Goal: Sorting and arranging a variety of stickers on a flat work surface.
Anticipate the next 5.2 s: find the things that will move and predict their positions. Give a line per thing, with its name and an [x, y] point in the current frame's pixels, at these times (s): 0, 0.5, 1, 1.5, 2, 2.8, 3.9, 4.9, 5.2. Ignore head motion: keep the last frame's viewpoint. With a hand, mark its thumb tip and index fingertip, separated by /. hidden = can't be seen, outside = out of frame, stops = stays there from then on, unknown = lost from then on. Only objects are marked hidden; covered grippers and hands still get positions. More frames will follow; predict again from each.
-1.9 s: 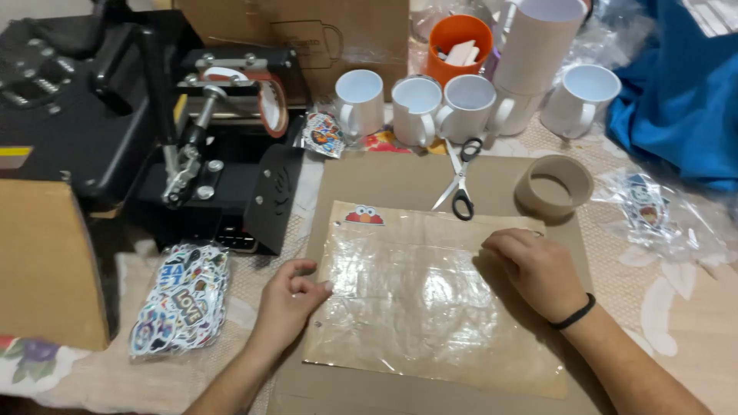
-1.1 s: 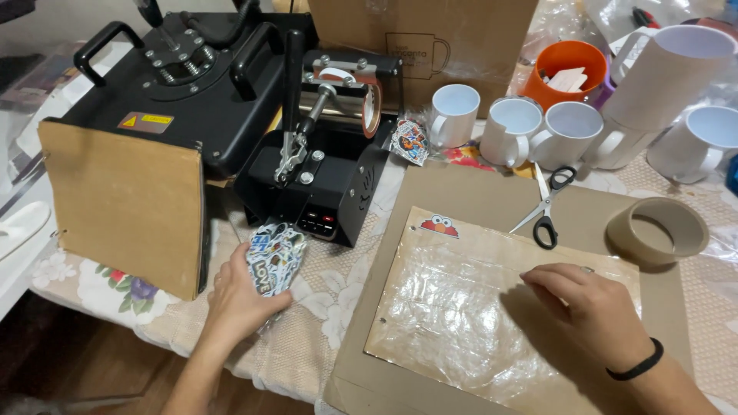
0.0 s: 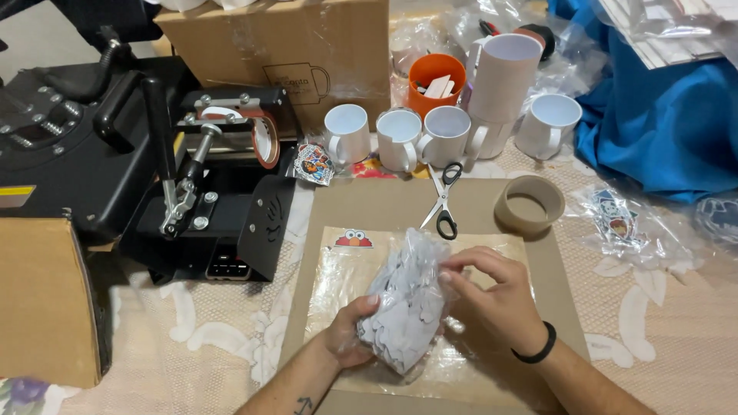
clear bag of assorted stickers: [406, 302] [390, 300] [336, 247] [336, 248] [340, 250] [423, 286] [434, 285] [427, 282] [427, 284]
brown packing tape roll: [529, 205] [529, 205] [529, 202] [720, 226] [684, 227] stops
left hand: [375, 300]/[421, 288] [351, 288]/[403, 267] [330, 268]/[383, 248] [321, 264]/[368, 240] [311, 262]/[351, 231] [413, 313]/[416, 300] [414, 326]/[428, 309] [414, 327]/[426, 317] [407, 326]/[410, 319]
right hand: [443, 275]/[442, 269] [507, 204]/[510, 195] [531, 229]/[530, 219] [701, 232]/[711, 228] [527, 219]/[534, 206] [459, 312]/[474, 288] [438, 335]/[455, 319] [441, 336]/[460, 307] [448, 327]/[455, 301]

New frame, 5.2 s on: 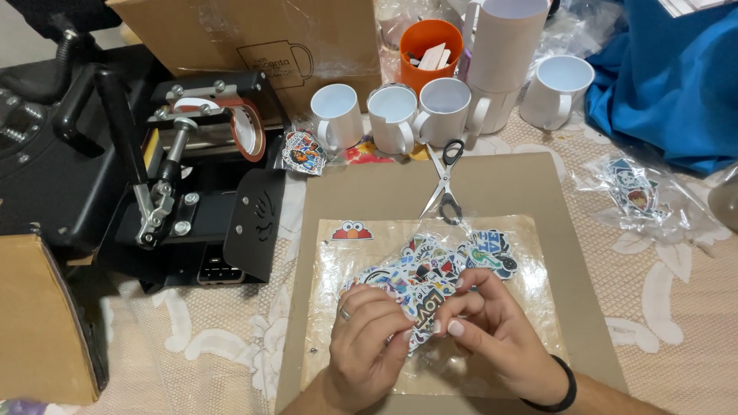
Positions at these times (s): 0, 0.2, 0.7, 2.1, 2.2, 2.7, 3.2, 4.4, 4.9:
clear bag of assorted stickers: [424, 280] [424, 278] [425, 276] [424, 277] [426, 282] [413, 293] [410, 292] [421, 313] [355, 297]
small bunch of mixed stickers: hidden hidden hidden hidden hidden hidden hidden [512, 294] [498, 304]
left hand: [404, 329]/[408, 320] [414, 334]/[415, 321] [426, 322]/[423, 318] [415, 319]/[421, 320] [409, 313]/[407, 312] [317, 199]/[326, 202] [311, 187]/[313, 187] [386, 356]/[394, 270] [321, 338]/[338, 256]
right hand: [450, 323]/[457, 294] [446, 333]/[466, 321] [443, 332]/[452, 322] [450, 311]/[462, 283] [452, 306]/[462, 280] [449, 299]/[454, 278] [448, 292]/[454, 271] [497, 256]/[484, 229] [504, 331]/[494, 286]

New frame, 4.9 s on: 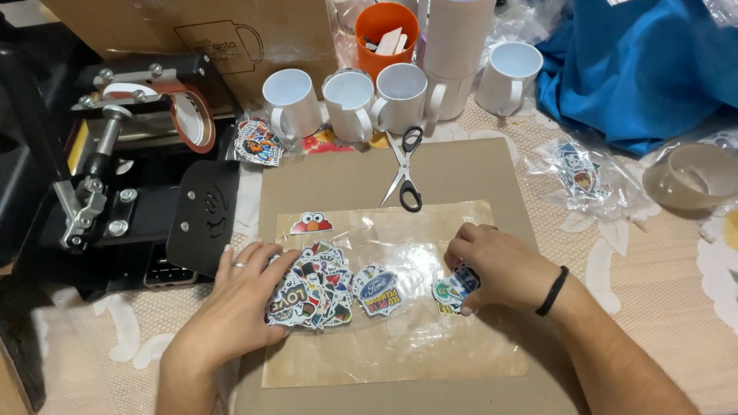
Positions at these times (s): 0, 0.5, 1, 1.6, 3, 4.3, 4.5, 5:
clear bag of assorted stickers: [317, 290] [281, 296] [258, 300] [254, 311] stops
small bunch of mixed stickers: [458, 288] [452, 290] [432, 258] [451, 269] [473, 288] stops
left hand: [282, 335]/[297, 250] [410, 332]/[412, 268] [353, 340]/[347, 312] [372, 260]/[372, 246] [373, 268]/[371, 252] [386, 274]/[383, 262] [387, 275]/[388, 260] [372, 264]/[371, 256]
right hand: [464, 314]/[454, 271] [445, 296]/[443, 273] [434, 248]/[429, 239] [427, 264]/[421, 249] [434, 228]/[434, 211] [399, 288]/[397, 269] [404, 277]/[393, 251] [426, 282]/[429, 282]

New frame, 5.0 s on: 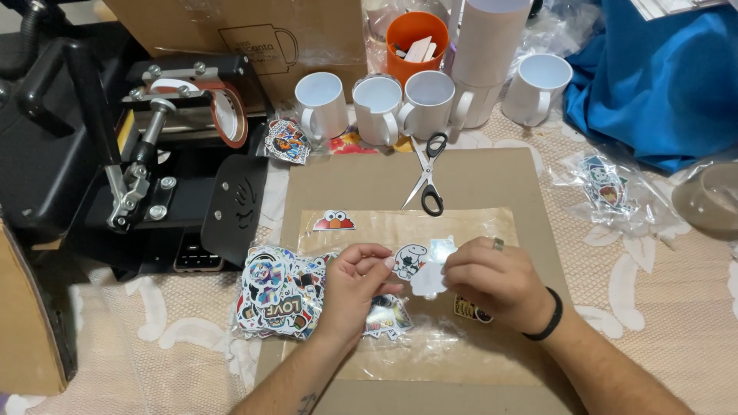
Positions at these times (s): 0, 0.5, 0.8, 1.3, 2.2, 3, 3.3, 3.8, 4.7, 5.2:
gold Porsche crest sticker: [466, 308] [466, 308] [466, 308] [468, 303] [374, 254] [378, 260] [380, 260] [379, 261] [381, 263] [394, 274]
small bunch of mixed stickers: [492, 292] [492, 292] [491, 291] [487, 294] [490, 276] [462, 290] [460, 291] [457, 292] [475, 303] [439, 279]
left hand: [392, 262]/[392, 255] [397, 263]/[396, 254] [411, 261]/[418, 249] [467, 319]/[464, 292] [370, 260]/[363, 250] [374, 268]/[370, 258] [374, 268]/[370, 260] [373, 268]/[370, 261] [376, 271]/[372, 263] [390, 281]/[390, 269]
right hand: [448, 280]/[450, 281] [452, 246]/[454, 222] [500, 318]/[494, 269] [501, 313]/[493, 278] [476, 255]/[469, 252] [452, 320]/[452, 271] [452, 313]/[457, 288] [444, 297]/[457, 291] [485, 299]/[489, 283] [440, 268]/[440, 262]

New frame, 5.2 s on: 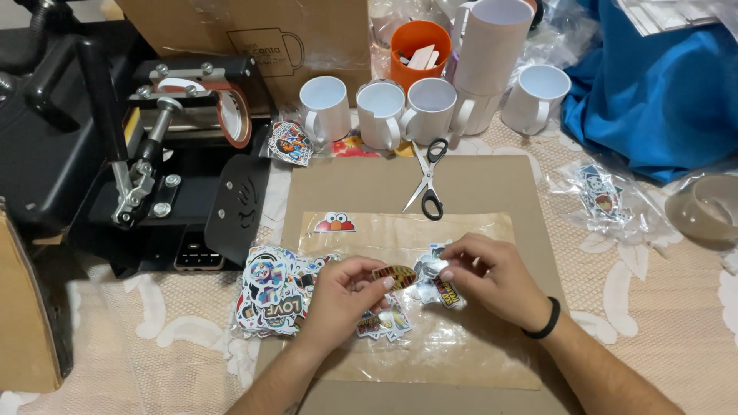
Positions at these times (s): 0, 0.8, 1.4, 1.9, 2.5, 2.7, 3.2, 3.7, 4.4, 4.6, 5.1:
gold Porsche crest sticker: [395, 277] [521, 198] stops
left hand: [392, 283]/[393, 271] [356, 368]/[361, 287] [353, 327]/[340, 281] [361, 334]/[343, 285] [365, 339]/[344, 280] [358, 338]/[344, 281] [374, 348]/[357, 294] [397, 270]/[382, 275] [384, 277]/[385, 255] [385, 278]/[388, 257] [380, 270]/[377, 252]
right hand: [442, 271]/[442, 265] [409, 299]/[399, 268] [410, 271]/[406, 267] [393, 288]/[378, 277] [399, 267]/[392, 258] [380, 275]/[412, 268] [397, 262]/[398, 257] [394, 250]/[395, 234] [377, 299]/[374, 294] [373, 313]/[370, 292] [373, 307]/[377, 307]

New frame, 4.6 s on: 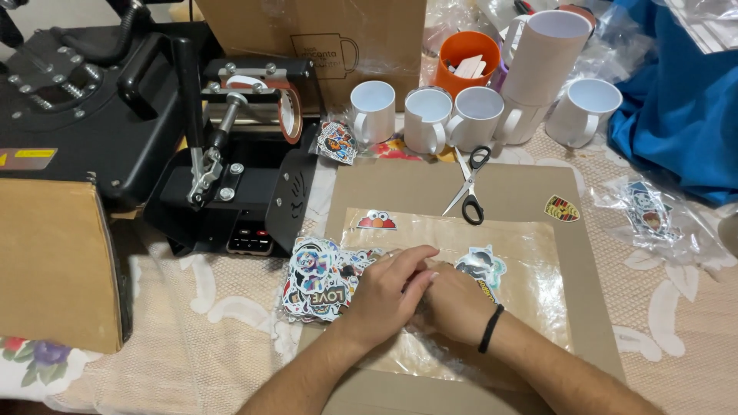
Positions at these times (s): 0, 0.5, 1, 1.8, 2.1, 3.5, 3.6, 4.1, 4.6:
clear bag of assorted stickers: [325, 281] [327, 280] [347, 294] [269, 301] stops
black-handled scissors: [469, 184] [469, 184] [469, 184] [469, 184] [469, 184] [469, 184] [471, 182] [507, 199] [682, 224]
sticker stack with Ford logo on top: hidden hidden [531, 250] [486, 268] [461, 266] [405, 292] [404, 291] [406, 289] [402, 281]
glossy tan sheet: [447, 297] [447, 297] [447, 297] [447, 297] [447, 297] [471, 303] stops
left hand: [431, 274]/[435, 253] [427, 266]/[426, 249] [365, 345]/[365, 261] [472, 295]/[431, 226] [434, 242]/[454, 230] [413, 301]/[430, 290] [413, 301]/[430, 289] [418, 296]/[429, 288] [405, 291]/[422, 277]
right hand: [411, 309]/[408, 289] [411, 303]/[415, 304] [526, 246]/[521, 235] [489, 261]/[487, 253] [445, 266]/[452, 237] [498, 245]/[482, 221] [463, 252]/[448, 215] [515, 214]/[514, 183] [676, 235]/[666, 215]

